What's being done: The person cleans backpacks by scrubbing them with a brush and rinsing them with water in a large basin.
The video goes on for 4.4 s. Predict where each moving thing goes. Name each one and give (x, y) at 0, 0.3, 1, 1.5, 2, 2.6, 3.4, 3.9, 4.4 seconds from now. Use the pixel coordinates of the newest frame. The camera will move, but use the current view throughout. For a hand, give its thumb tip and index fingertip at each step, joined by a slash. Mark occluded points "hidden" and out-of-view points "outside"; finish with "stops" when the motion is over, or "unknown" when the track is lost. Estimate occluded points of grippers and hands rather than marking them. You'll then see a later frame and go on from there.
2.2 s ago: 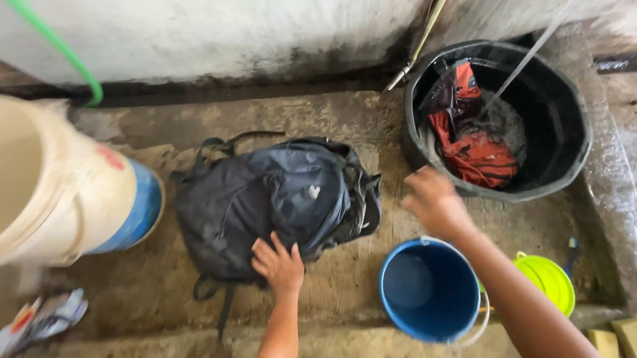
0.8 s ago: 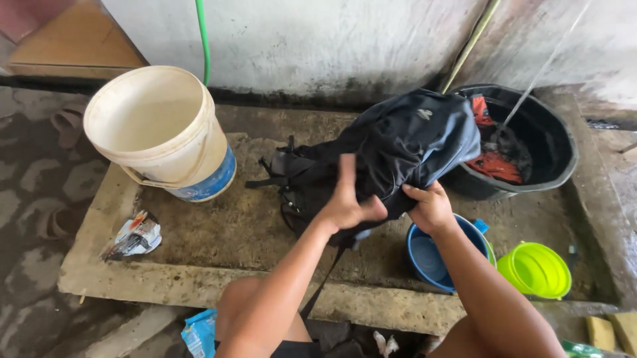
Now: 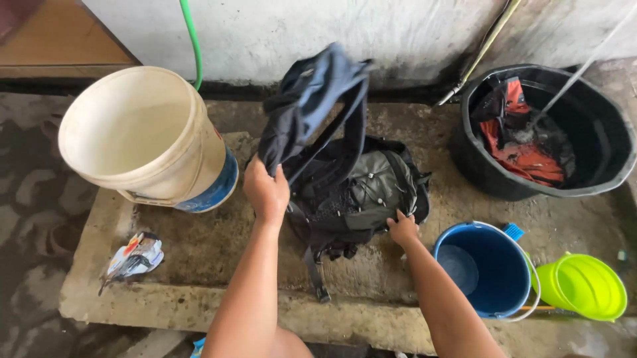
navy and black backpack: (309, 109) (269, 143) (308, 191) (308, 191) (308, 191) (308, 191) (308, 191) (313, 190) (343, 232)
olive-grey backpack with bungee cords: (358, 194) (359, 192) (427, 233) (446, 227) (572, 122) (551, 143) stops
small black backpack with round logo: (333, 154) (333, 154) (333, 154) (333, 154) (333, 154) (333, 154) (333, 154) (391, 179) (482, 221)
left hand: (275, 163)/(265, 154) (276, 167)/(261, 164) (400, 206)/(411, 201) (425, 237)/(417, 169) (347, 215)/(330, 189) (360, 223)/(348, 194) (353, 233)/(348, 218) (311, 205)/(309, 203) (425, 250)/(400, 198)
right hand: (389, 216)/(397, 209) (395, 198)/(399, 195) (481, 243)/(510, 198) (474, 227)/(484, 217) (626, 109)/(618, 109) (535, 175)/(541, 175) (380, 224)/(386, 217) (375, 202)/(379, 189) (481, 195)/(477, 172)

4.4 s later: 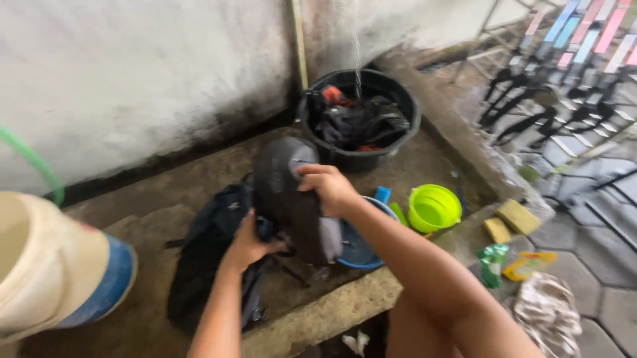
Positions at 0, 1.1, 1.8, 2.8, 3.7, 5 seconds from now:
navy and black backpack: (214, 259) (214, 259) (214, 259) (214, 259) (214, 259) (353, 104)
small black backpack with round logo: (296, 199) (309, 206) (291, 217) (278, 189) (362, 67) (362, 67)
left hand: (291, 242)/(262, 211) (248, 213)/(232, 207) (278, 205)/(271, 198) (214, 234)/(205, 234) (198, 264)/(191, 256) (201, 260)/(191, 254)
right hand: (304, 180)/(296, 166) (335, 167)/(322, 160) (284, 203)/(284, 197) (298, 155)/(309, 138) (274, 217)/(293, 200) (363, 139)/(375, 140)

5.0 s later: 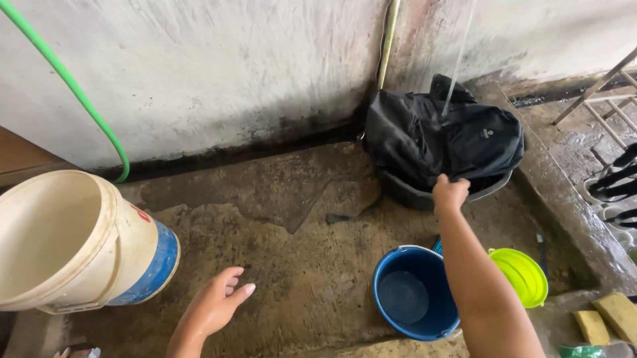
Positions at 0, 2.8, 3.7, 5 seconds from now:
navy and black backpack: (446, 139) (459, 140) (450, 155) (450, 155)
left hand: (254, 284)/(242, 271) (345, 297)/(321, 268) (242, 305)/(244, 275) (229, 329)/(221, 300)
right hand: (442, 176)/(455, 178) (416, 185)/(405, 177) (429, 287)/(425, 266) (449, 264)/(450, 246)

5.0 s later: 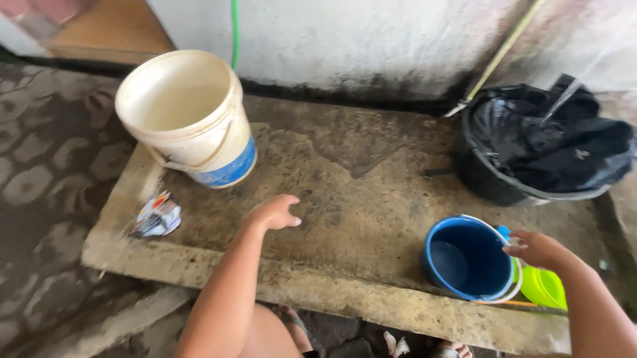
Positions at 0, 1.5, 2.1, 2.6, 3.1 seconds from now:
right hand: (503, 249)/(508, 235) (515, 254)/(517, 240) (521, 261)/(519, 237) (538, 268)/(523, 241) (513, 261)/(514, 242)

